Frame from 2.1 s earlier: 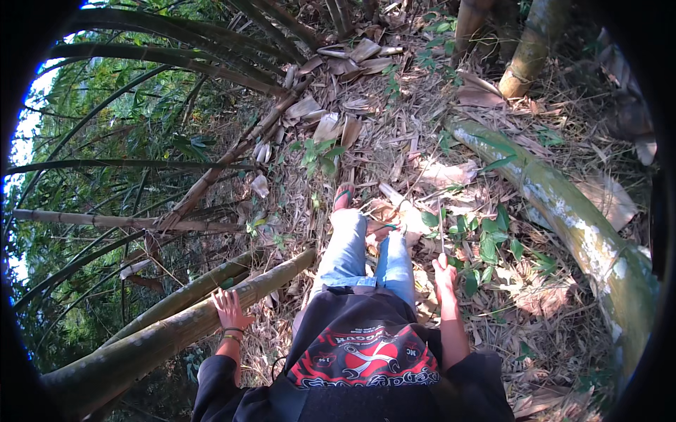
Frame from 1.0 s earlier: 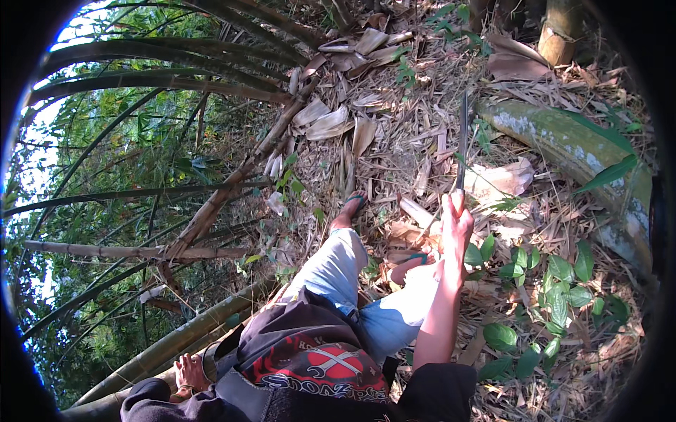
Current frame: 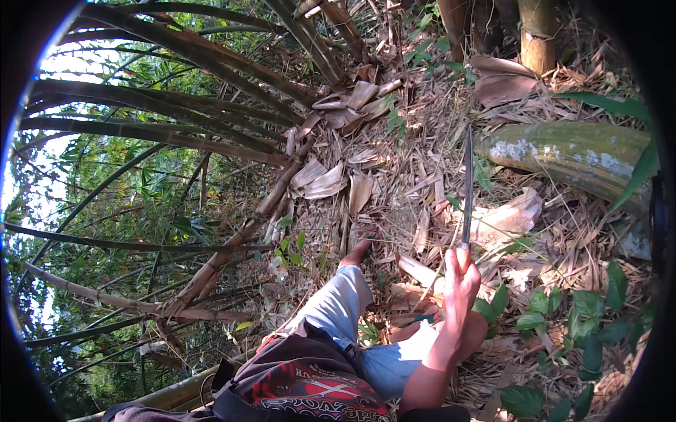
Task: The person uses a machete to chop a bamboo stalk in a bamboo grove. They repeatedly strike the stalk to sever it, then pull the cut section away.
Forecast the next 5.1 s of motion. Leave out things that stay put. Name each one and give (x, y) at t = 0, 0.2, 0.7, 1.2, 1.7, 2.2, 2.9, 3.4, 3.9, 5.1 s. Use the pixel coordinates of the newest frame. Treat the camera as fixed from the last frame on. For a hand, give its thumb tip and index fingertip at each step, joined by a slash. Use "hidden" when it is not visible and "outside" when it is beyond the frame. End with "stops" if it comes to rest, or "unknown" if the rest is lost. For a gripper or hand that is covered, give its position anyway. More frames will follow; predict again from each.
machete with orange handle: (468, 198) (467, 198) (461, 184) (466, 197) (486, 186) (475, 223) (427, 231) (426, 222) (450, 179) (510, 108)
left hand: (233, 373)/(221, 362) (234, 364)/(222, 354) (236, 305)/(228, 297) (273, 232)/(267, 228) (357, 217)/(362, 209) (351, 242)/(354, 236) (351, 235)/(361, 214) (342, 228)/(349, 220) (340, 223)/(341, 218) (344, 217)/(343, 212)
right hand: (453, 254)/(451, 265) (451, 251)/(450, 264) (446, 238)/(449, 238) (437, 241)/(442, 252) (449, 228)/(447, 243) (444, 256)/(441, 270) (406, 260)/(403, 275) (397, 251)/(398, 266) (412, 212)/(419, 226) (464, 173)/(479, 190)

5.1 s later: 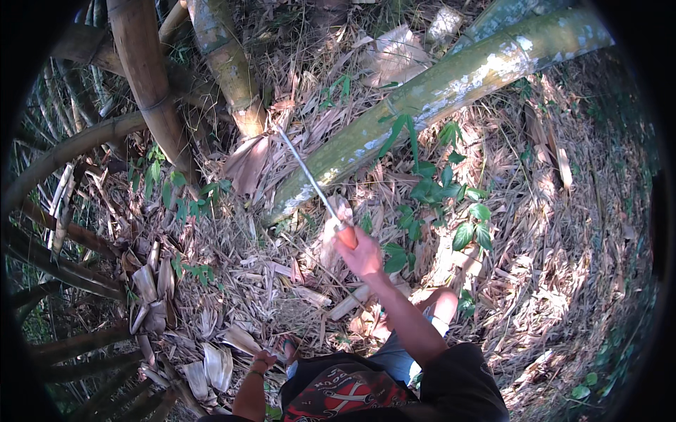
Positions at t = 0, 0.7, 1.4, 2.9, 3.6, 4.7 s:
machete with orange handle: (315, 186) (375, 148) (373, 129) (368, 124) (372, 131) (384, 135)
left hand: (278, 356)/(271, 357) (278, 363)/(271, 363) (272, 355)/(263, 353) (299, 270)/(297, 265) (281, 311)/(280, 309) (273, 352)/(265, 351)
right hand: (337, 239)/(346, 236) (373, 184)/(379, 186) (368, 169)/(373, 170) (372, 175)/(380, 172) (376, 176)/(382, 173) (376, 174)/(382, 179)

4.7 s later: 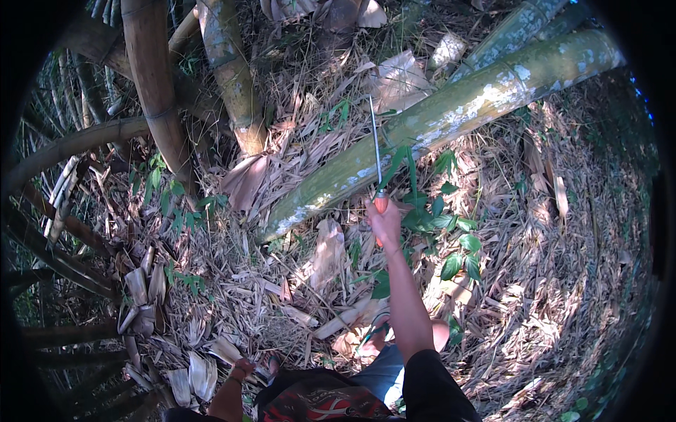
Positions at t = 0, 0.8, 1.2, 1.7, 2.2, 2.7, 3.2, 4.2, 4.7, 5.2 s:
machete with orange handle: (378, 164) (373, 169) (370, 171) (380, 169) (514, 89) (386, 166) (528, 120) (429, 61) (392, 130) (354, 251)
left hand: (258, 366)/(250, 365) (258, 369)/(250, 369) (257, 373)/(250, 373) (261, 373)/(254, 373) (261, 371)/(255, 372) (260, 378)/(259, 377) (267, 366)/(261, 368) (271, 356)/(267, 360) (262, 378)/(255, 378) (254, 370)/(247, 367)
right hand: (368, 202)/(374, 208) (364, 203)/(369, 210) (362, 204)/(367, 211) (372, 198)/(376, 210) (468, 89)/(462, 107) (380, 190)/(386, 199) (476, 116)/(466, 129) (394, 93)/(404, 111) (376, 181)/(383, 190) (370, 284)/(378, 283)

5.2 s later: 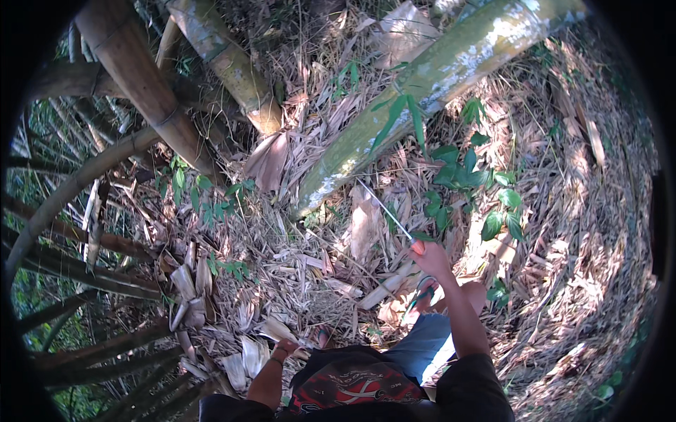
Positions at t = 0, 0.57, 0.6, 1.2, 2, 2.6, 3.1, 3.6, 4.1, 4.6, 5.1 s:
machete with orange handle: (391, 217) (377, 264) (375, 264) (388, 261) (391, 256) (440, 64) (402, 117) outside (419, 91) (422, 130) (501, 26)
left hand: (303, 347)/(296, 345) (301, 341)/(292, 338) (302, 342)/(292, 339) (328, 217)/(316, 209) (389, 130)/(373, 107) (286, 276)/(277, 269) (299, 331)/(292, 329) (294, 335)/(285, 333) (309, 332)/(300, 325) (312, 322)/(303, 317) (312, 326)/(303, 321)
right hand: (411, 251)/(419, 248) (405, 289)/(410, 285) (406, 291)/(410, 287) (412, 291)/(414, 287) (408, 279)/(416, 278) (430, 125)/(425, 140) (403, 140)/(406, 160) (444, 16)/(423, 47) (424, 111)/(427, 140) (421, 142)/(423, 166) (475, 81)/(462, 108)

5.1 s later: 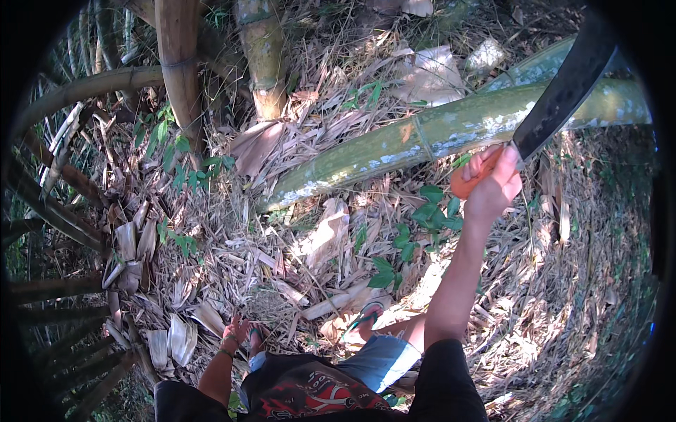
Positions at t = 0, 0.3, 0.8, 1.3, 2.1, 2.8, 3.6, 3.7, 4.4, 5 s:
machete with orange handle: (547, 114) (414, 165) (565, 155) (417, 168) (408, 160) (299, 200) (391, 136) (354, 153) (311, 186) (403, 152)
right hand: (504, 146)/(483, 162) (410, 182)/(409, 203) (524, 163)/(493, 162) (412, 191)/(414, 210) (399, 182)/(397, 194) (357, 204)/(365, 197) (416, 186)/(423, 189) (384, 192)/(392, 191) (372, 203)/(377, 195) (413, 189)/(420, 190)

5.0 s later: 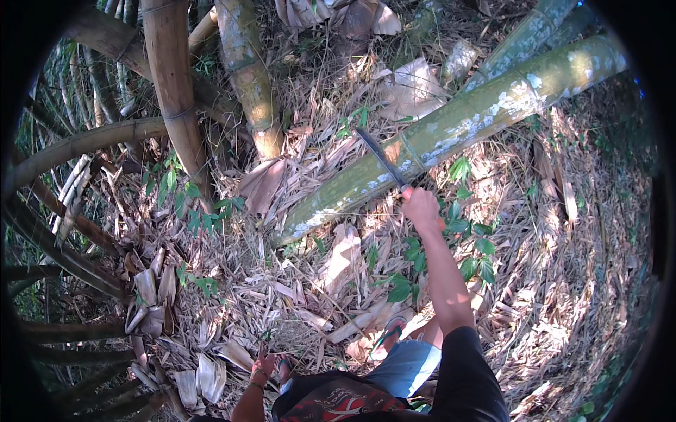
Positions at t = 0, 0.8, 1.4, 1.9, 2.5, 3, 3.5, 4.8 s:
machete with orange handle: (392, 171) (381, 170) (406, 178) (477, 101) (460, 92) (425, 126) (391, 170) (298, 126)
right hand: (406, 203)/(413, 202) (386, 178)/(379, 203) (412, 186)/(406, 206) (439, 157)/(429, 172) (440, 147)/(422, 169) (424, 162)/(422, 184) (391, 186)/(389, 207) (359, 192)/(382, 185)

